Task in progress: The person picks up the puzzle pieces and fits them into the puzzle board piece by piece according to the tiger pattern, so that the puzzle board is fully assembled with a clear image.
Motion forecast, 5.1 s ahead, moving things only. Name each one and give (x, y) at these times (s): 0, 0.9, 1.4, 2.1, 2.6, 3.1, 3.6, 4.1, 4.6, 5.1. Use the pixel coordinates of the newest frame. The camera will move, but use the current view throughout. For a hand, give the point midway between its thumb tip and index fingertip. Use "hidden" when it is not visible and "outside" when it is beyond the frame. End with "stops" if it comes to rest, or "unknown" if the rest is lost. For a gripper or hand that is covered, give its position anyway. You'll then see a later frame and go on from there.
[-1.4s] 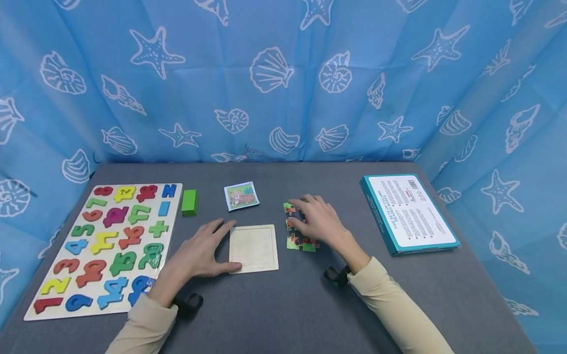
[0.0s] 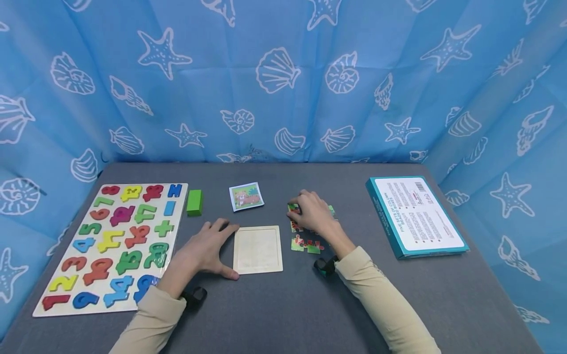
green and orange corner puzzle piece: (293, 207) (279, 209) (258, 226) (243, 233) stops
right hand: (292, 209) (277, 211) (254, 230) (243, 237) (242, 237) (242, 236) (251, 225) (287, 206) (315, 199) (322, 205)

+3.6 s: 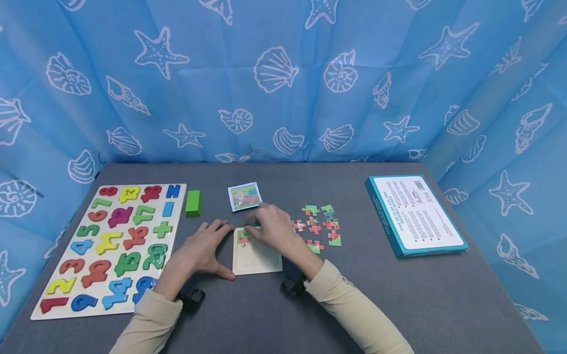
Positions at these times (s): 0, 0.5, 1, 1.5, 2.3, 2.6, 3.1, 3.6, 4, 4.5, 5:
green and orange edge puzzle piece: (311, 209) (311, 209) (311, 209) (311, 209) (309, 210) (309, 209) (307, 209) (297, 209) (278, 213) (257, 223) (248, 232)
right hand: (250, 225) (286, 206) (315, 199) (321, 205) (308, 211) (308, 210) (306, 210) (295, 210) (277, 215) (255, 225) (246, 233)

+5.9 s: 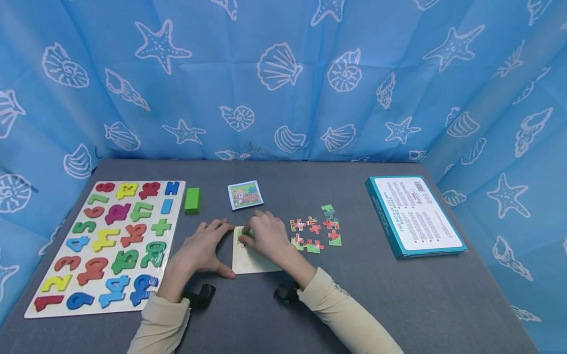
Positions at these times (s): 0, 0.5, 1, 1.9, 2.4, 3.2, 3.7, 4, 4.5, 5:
green and orange edge puzzle piece: (248, 232) (247, 233) (250, 233) (263, 233) (264, 235) (263, 234) (259, 235) stops
right hand: (246, 236) (246, 234) (246, 236) (260, 238) (264, 238) (263, 237) (257, 239) (256, 242) (253, 238) (252, 238)

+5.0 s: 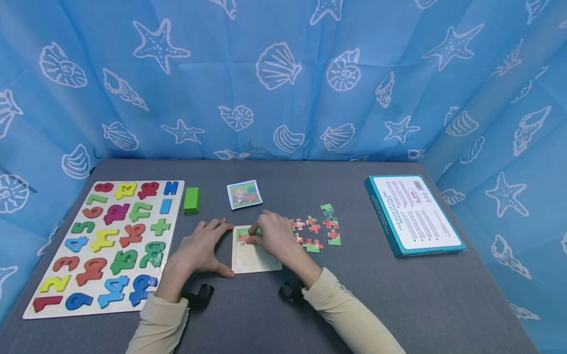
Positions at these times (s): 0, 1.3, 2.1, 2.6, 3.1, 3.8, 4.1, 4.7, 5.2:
right hand: (252, 237) (261, 234) (275, 234) (281, 237) (292, 238) (314, 227) (314, 226) stops

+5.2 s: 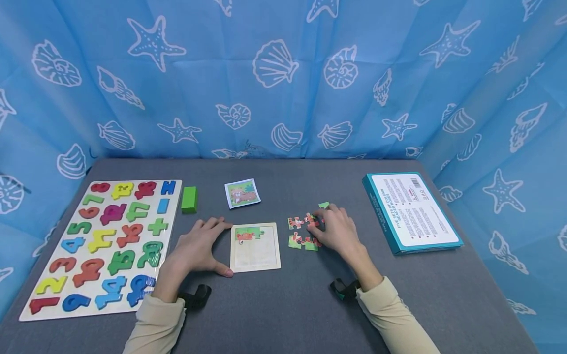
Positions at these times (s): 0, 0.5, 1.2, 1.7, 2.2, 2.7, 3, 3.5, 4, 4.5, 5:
orange and white center puzzle piece: (311, 222) (310, 221) (308, 222) (299, 227) (285, 229) (268, 231) (264, 233) (247, 244) (245, 246) (248, 246) (251, 245)
right hand: (316, 222) (314, 221) (313, 223) (303, 226) (290, 231) (273, 233) (269, 236) (254, 246) stops

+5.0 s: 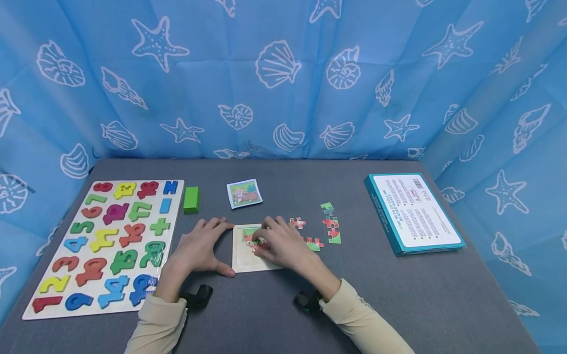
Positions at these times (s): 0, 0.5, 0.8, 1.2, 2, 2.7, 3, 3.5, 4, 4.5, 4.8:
right hand: (259, 247) (264, 243) (265, 249) (262, 251) (262, 250) (257, 249) (256, 248) (281, 224) (317, 210) (325, 212) (325, 209)

